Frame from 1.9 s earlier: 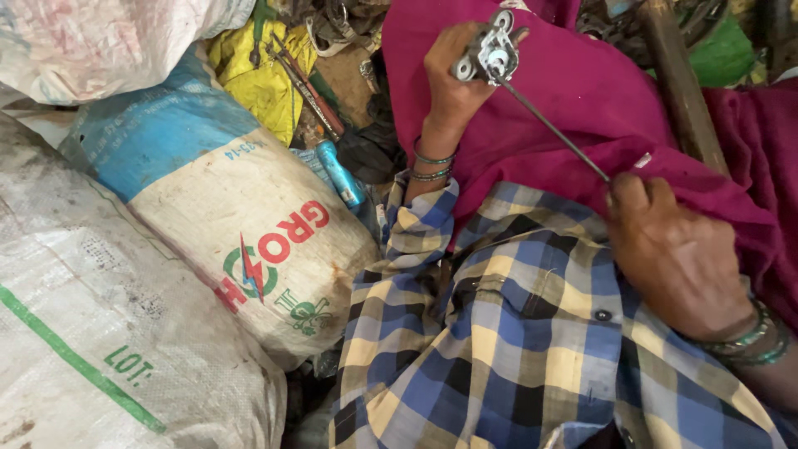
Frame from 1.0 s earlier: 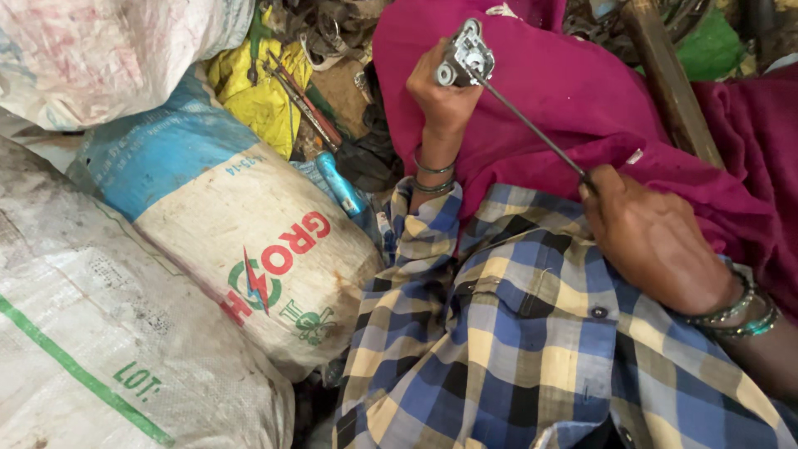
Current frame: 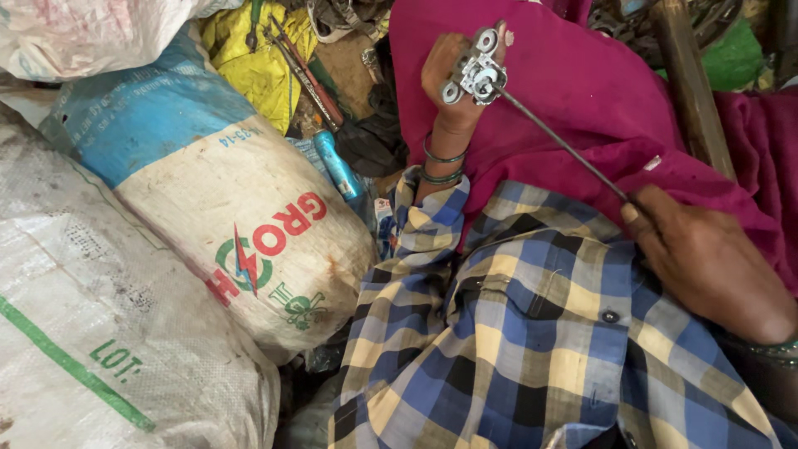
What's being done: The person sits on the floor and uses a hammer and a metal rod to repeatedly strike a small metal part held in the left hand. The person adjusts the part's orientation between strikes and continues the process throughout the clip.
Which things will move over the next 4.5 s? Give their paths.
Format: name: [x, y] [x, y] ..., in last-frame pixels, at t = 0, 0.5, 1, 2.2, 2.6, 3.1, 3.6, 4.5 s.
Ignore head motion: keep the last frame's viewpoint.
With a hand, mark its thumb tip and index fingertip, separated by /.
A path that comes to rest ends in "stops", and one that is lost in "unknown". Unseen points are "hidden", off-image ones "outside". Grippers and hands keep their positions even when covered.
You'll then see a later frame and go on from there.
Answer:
small silver and black metal part: [478, 72] [497, 77] [483, 35] [490, 46] [491, 58] [499, 56] stops
long screwdriver with dark handle: [601, 177] [605, 177] [571, 155] [606, 148] [614, 151] [623, 153] [625, 153] [635, 141]
left hand: [497, 44]/[477, 61] [497, 63]/[486, 54] [490, 27]/[465, 12] [510, 43]/[474, 1] [520, 40]/[503, 25] [523, 49]/[502, 21] [517, 41]/[501, 15] [517, 44]/[504, 20]
right hand: [626, 216]/[639, 216] [629, 210]/[621, 208] [584, 186]/[589, 181] [626, 183]/[636, 178] [636, 189]/[652, 182] [638, 191]/[657, 170] [639, 191]/[658, 161] [687, 186]/[679, 152]

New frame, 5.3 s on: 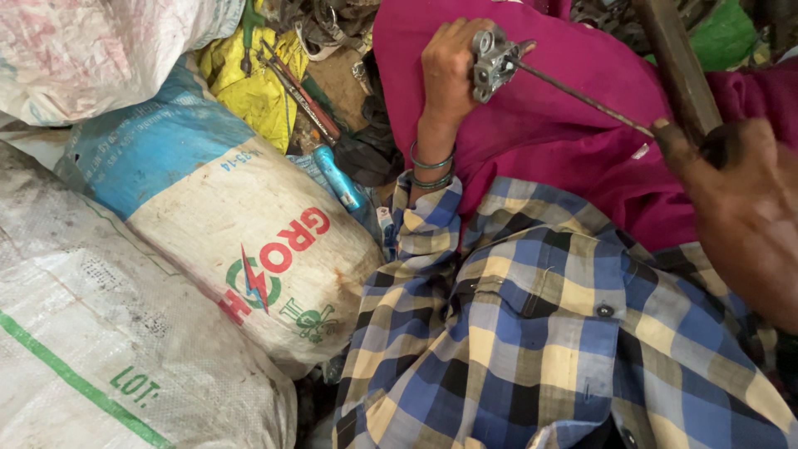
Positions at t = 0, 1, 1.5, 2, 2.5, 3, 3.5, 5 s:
small silver and black metal part: [493, 62] [479, 51] [477, 43] [478, 46] [493, 69] [494, 77] [507, 77] [498, 65]
long screwdriver with dark handle: [633, 126] [594, 135] [580, 138] [626, 48] [634, 138] [632, 158] [645, 158] [648, 138]
left hand: [505, 46]/[490, 28] [505, 53]/[487, 43] [496, 46]/[481, 38] [517, 46]/[500, 43] [530, 27]/[502, 45] [524, 31]/[497, 47] [526, 54]/[503, 42] [530, 30]/[510, 53]
right hand: [695, 171]/[670, 132] [629, 196]/[620, 150] [598, 192]/[600, 146] [600, 113]/[592, 118] [658, 193]/[663, 159] [667, 203]/[663, 166] [710, 219]/[684, 173] [714, 201]/[694, 157]

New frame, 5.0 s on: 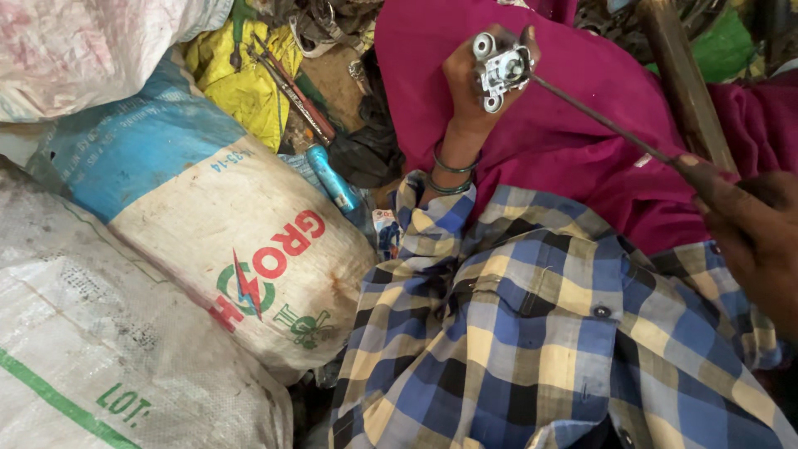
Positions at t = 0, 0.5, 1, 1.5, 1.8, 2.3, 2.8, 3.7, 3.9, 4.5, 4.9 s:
small silver and black metal part: [501, 71] [516, 90] [512, 64] [508, 53] [508, 50] [511, 79] [514, 74] [488, 92] [488, 88] [515, 106] [476, 85]
long screwdriver with dark handle: [646, 148] [666, 153] [628, 162] [610, 176] [605, 173] [623, 165] [609, 192] [583, 208] [579, 204] [756, 97] [659, 176]
left hand: [535, 38]/[513, 60] [552, 79]/[527, 79] [546, 69]/[521, 64] [537, 66]/[516, 58] [537, 62]/[515, 55] [545, 91]/[519, 80] [543, 90]/[521, 75] [510, 101]/[496, 91] [512, 98]/[500, 82] [546, 103]/[531, 95] [514, 51]/[493, 70]
right hand: [709, 212]/[691, 169] [729, 197]/[696, 181] [672, 200]/[660, 178] [638, 208]/[617, 182] [634, 208]/[617, 194] [680, 215]/[672, 209] [642, 224]/[628, 204] [609, 231]/[598, 239] [608, 227]/[598, 238] [744, 142]/[714, 183] [698, 221]/[684, 219]

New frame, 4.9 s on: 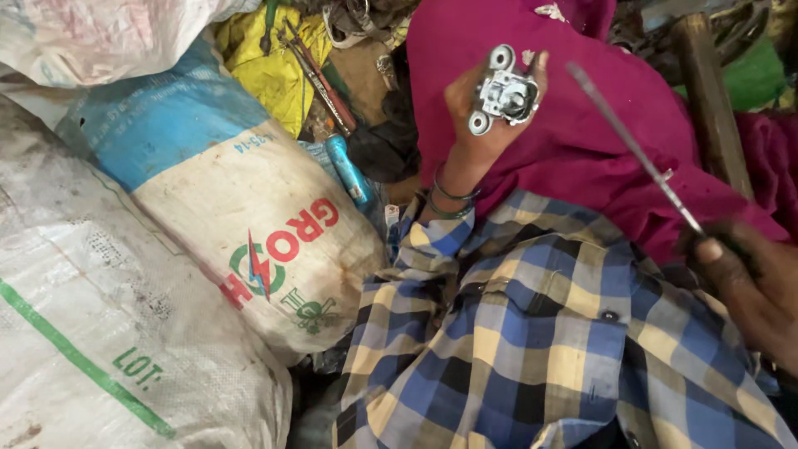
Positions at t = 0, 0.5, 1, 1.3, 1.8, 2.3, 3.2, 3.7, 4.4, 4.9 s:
small silver and black metal part: [504, 94] [499, 106] [504, 111] [507, 120] [515, 109] [502, 85] [471, 76] [484, 91] [513, 61] [530, 43]
long screwdriver with dark handle: [673, 198] [652, 216] [642, 213] [644, 209] [630, 186] [605, 165] [587, 155] [607, 173] [617, 137] [670, 112]
left hand: [544, 64]/[522, 80] [531, 50]/[496, 86] [538, 78]/[506, 76] [541, 89]/[517, 90] [530, 92]/[520, 72] [522, 85]/[509, 55] [512, 65]/[501, 61] [512, 59]/[489, 83] [560, 50]/[538, 56] [584, 48]/[578, 57]
right hand: [708, 245]/[693, 243] [683, 252]/[687, 235] [661, 256]/[680, 240] [671, 254]/[683, 236] [654, 216]/[653, 211] [629, 190]/[628, 213] [611, 183]/[612, 182] [632, 208]/[632, 200] [643, 166]/[646, 177] [692, 151]/[685, 171]

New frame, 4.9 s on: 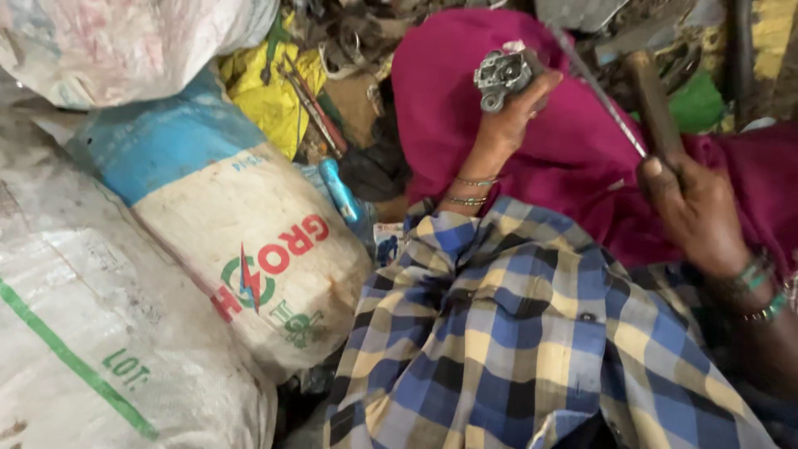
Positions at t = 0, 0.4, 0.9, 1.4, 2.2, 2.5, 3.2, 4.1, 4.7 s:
small silver and black metal part: [504, 76] [561, 9] [581, 44] [584, 52] [583, 31] [544, 22] [595, 11] outside outside
long screwdriver with dark handle: [627, 133] [695, 154] [692, 150] [677, 161] [643, 147] [709, 91] [735, 101] [694, 63] [700, 56]
left hand: [551, 81]/[546, 89] [598, 40]/outside [613, 52]/[602, 20] [611, 64]/[604, 34] [605, 55]/[607, 21] [593, 24]/[589, 15] [580, 6]/outside [569, 9]/outside [569, 16]/outside
right hand: [649, 167]/[646, 186] [716, 189]/[737, 214] [711, 178]/[733, 199] [694, 191]/[712, 202] [663, 163]/[658, 194] [720, 129]/[700, 160] [717, 142]/[723, 146] [668, 73]/[690, 61] [712, 82]/[743, 62]

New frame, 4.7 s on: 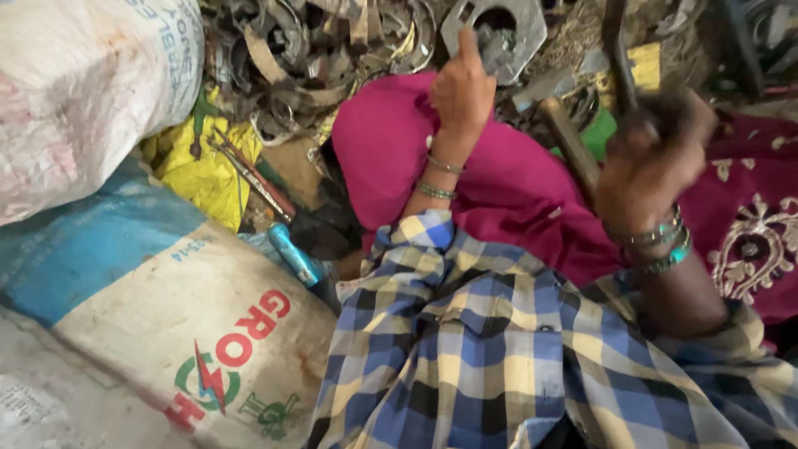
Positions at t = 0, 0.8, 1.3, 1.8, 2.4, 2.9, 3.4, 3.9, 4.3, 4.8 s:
small silver and black metal part: [495, 52] [500, 54] [506, 54] [504, 52] [506, 56] [504, 55] [506, 52] [491, 40] [480, 33] [486, 43]
long screwdriver with dark handle: [598, 100] [602, 92] [608, 58] [630, 49] [638, 140] [633, 131] [627, 122] [622, 112] [586, 149] [578, 149]
left hand: [484, 70]/[467, 33] [484, 70]/[470, 30] [486, 70]/[477, 34] [493, 68]/[477, 23] [490, 69]/[480, 32] [491, 73]/[478, 33] [488, 69]/[480, 28] [492, 62]/[459, 29] [490, 54]/[459, 32] [495, 58]/[461, 36]
right hand: [614, 128]/[634, 109] [580, 109]/[599, 96] [579, 110]/[613, 81] [614, 101]/[626, 86] [606, 120]/[622, 102] [592, 117]/[606, 106] [580, 106]/[598, 82] [627, 144]/[635, 129] [611, 190]/[620, 163] [596, 197]/[604, 172]

